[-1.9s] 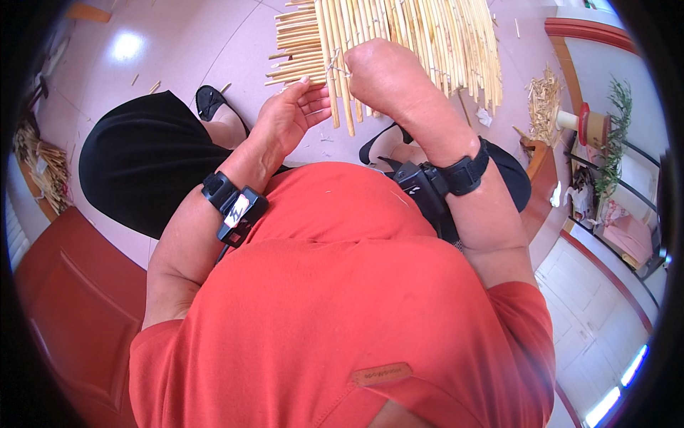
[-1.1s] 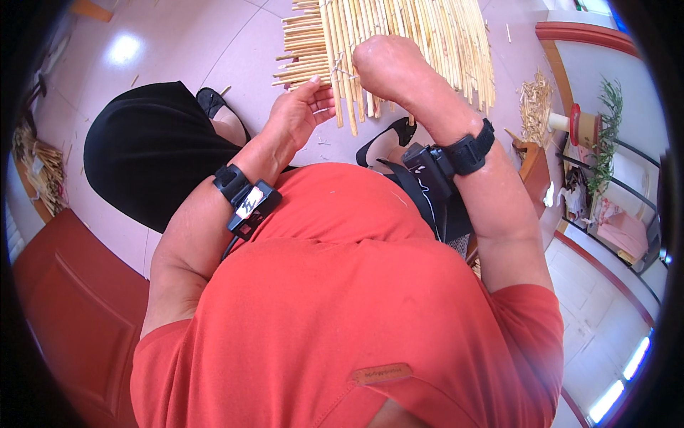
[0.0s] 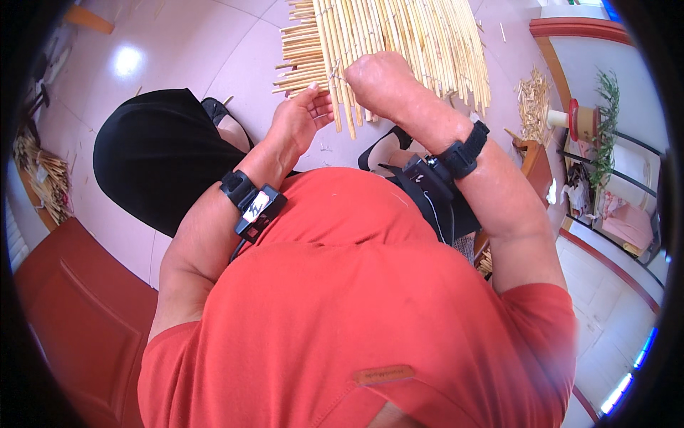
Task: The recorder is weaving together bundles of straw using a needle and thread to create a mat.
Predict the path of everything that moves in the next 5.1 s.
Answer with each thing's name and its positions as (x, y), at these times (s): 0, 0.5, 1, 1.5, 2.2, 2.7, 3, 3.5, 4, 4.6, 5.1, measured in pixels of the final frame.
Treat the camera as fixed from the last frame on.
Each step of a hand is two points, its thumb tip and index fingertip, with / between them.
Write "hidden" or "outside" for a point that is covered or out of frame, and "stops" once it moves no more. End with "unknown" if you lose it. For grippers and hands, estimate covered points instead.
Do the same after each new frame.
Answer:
woven straw mat: (390, 37) (386, 14) (389, 17) (394, 16) (423, 15) outside (409, 31) (395, 43) (394, 37) (402, 47) (410, 60)
left hand: (314, 87)/(329, 91) (312, 89)/(326, 93) (310, 91)/(325, 94) (316, 94)/(328, 95) (345, 94)/(346, 77) (249, 15)/outside (308, 83)/(322, 57) (318, 94)/(328, 76) (331, 63)/(327, 33) (323, 62)/(331, 32) (323, 67)/(332, 33)
right hand: (364, 83)/(363, 82) (348, 93)/(349, 90) (336, 94)/(340, 78) (349, 87)/(353, 71) (433, 129)/(426, 129) (385, 131)/(377, 129) (380, 149)/(375, 144) (393, 150)/(387, 157) (348, 88)/(348, 78) stops

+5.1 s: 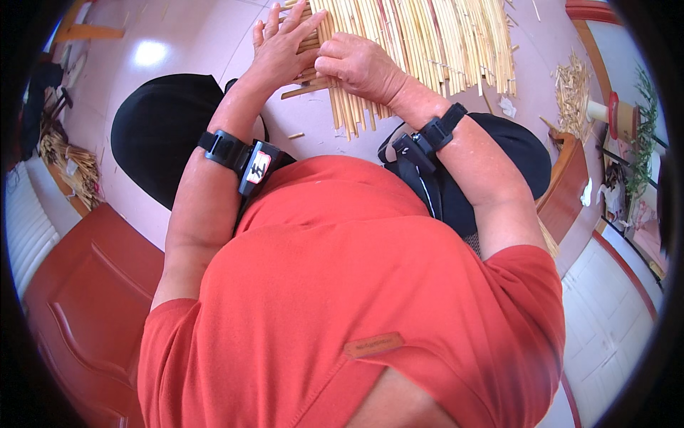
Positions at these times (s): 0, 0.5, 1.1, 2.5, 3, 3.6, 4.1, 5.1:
woven straw mat: (411, 37) (423, 48) (414, 40) (427, 53) (393, 43) (393, 49) (396, 44) (398, 42)
needle with thread: hidden (329, 42) (399, 19) (346, 46) (398, 74) (465, 103) (376, 89) (367, 91)
left hand: (314, 53)/(319, 16) (319, 58)/(321, 16) (318, 54)/(320, 19) (343, 45)/(346, 45) (279, 72)/(283, 77) (301, 90)/(306, 95) (333, 96)/(339, 97) (335, 94)/(339, 94)
right hand: (330, 71)/(329, 69) (331, 22)/(323, 35) outside (347, 49)/(356, 33) (421, 85)/(423, 91) (475, 82)/(475, 65) (387, 88)/(385, 86) (383, 90)/(382, 89)

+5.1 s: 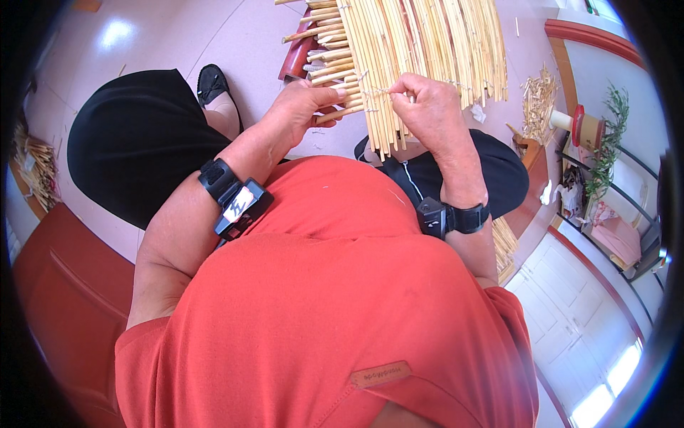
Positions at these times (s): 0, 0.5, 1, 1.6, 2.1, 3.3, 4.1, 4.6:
needle with thread: (383, 92) (380, 92) (378, 91) (375, 88) (375, 86) (368, 75) (365, 76) (453, 78)
right hand: (400, 94)/(397, 92) (399, 93)/(394, 95) (394, 86)/(391, 90) (392, 86)/(388, 86) (390, 81)/(388, 82) (385, 76)/(382, 78) (378, 84)/(377, 84) (375, 92)/(373, 77)

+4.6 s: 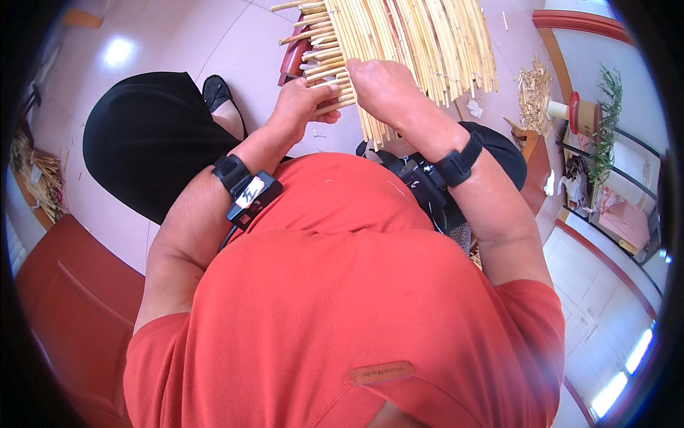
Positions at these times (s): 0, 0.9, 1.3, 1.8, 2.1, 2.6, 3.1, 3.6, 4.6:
woven straw mat: (401, 41) (537, 77) (569, 101) (564, 90) (441, 17) (403, 34) stops
needle with thread: (434, 65) (569, 83) (569, 83) (569, 83) (569, 83) (569, 83) (325, 58) (330, 63) (331, 54)
left hand: (335, 89)/(335, 89) (408, 85)/(413, 89) (406, 102)/(411, 106) (407, 110)/(411, 111) (384, 125)/(384, 91) (283, 80)/(287, 81) (323, 86)/(298, 34) (333, 91)/(306, 38) (322, 86)/(297, 32)
right hand: (365, 87)/(362, 74) (519, 139)/(537, 118) (545, 161)/(562, 145) (534, 153)/(555, 133) (408, 100)/(431, 61) (377, 74)/(371, 50) (330, 62)/(338, 64) (335, 70)/(343, 73) (337, 60)/(349, 67)

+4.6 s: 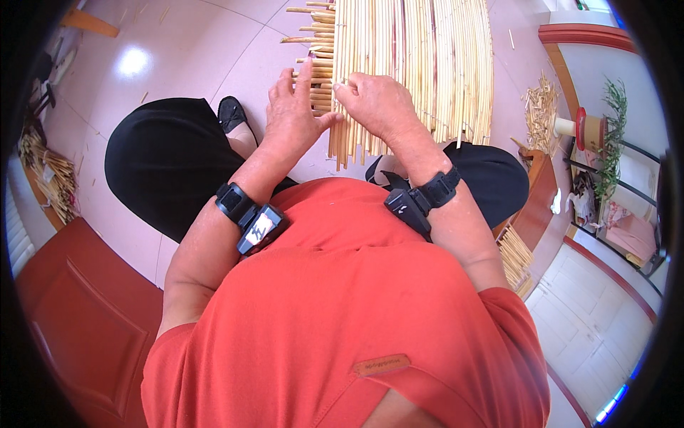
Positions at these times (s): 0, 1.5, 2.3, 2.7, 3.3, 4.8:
woven straw mat: (406, 62) (407, 44) (408, 44) (405, 38) (402, 53) (402, 53)
left hand: (332, 114)/(307, 61) (340, 120)/(323, 70) (338, 110)/(333, 74) (334, 102)/(332, 73) (336, 114)/(322, 70) (380, 24)/(397, 14)
right hand: (345, 90)/(357, 96) (347, 103)/(357, 106) (351, 111)/(355, 112) (354, 107)/(357, 107) (378, 99)/(383, 75) (356, 108)/(337, 91)

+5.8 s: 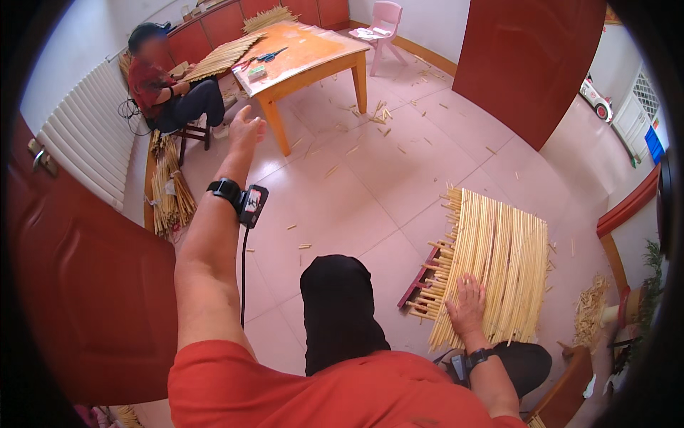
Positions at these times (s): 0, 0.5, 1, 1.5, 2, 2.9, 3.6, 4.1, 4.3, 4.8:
woven straw mat: (492, 267) (492, 267) (492, 267) (492, 267) (492, 267) (492, 267) (492, 267) (492, 267) (478, 292) (481, 293)
red-handled pliers: (245, 64) (245, 64) (245, 64) (245, 64) (245, 64) (248, 125) (460, 371) (469, 383) (467, 381) (459, 354)
left hand: (260, 118)/(249, 107) (252, 123)/(255, 128) (246, 117)/(245, 121) (256, 116)/(233, 106) (239, 119)/(203, 121) (249, 124)/(257, 123) (446, 366)/(438, 363) (427, 331)/(427, 330) (433, 333)/(439, 325) (434, 330)/(437, 324)
right hand: (448, 303)/(462, 279) (448, 304)/(462, 279) (449, 304)/(463, 279) (450, 304)/(463, 279) (451, 304)/(463, 279) (453, 296)/(466, 271) (454, 366)/(452, 335) (450, 388)/(434, 358) (441, 401)/(421, 376) (447, 365)/(425, 360)

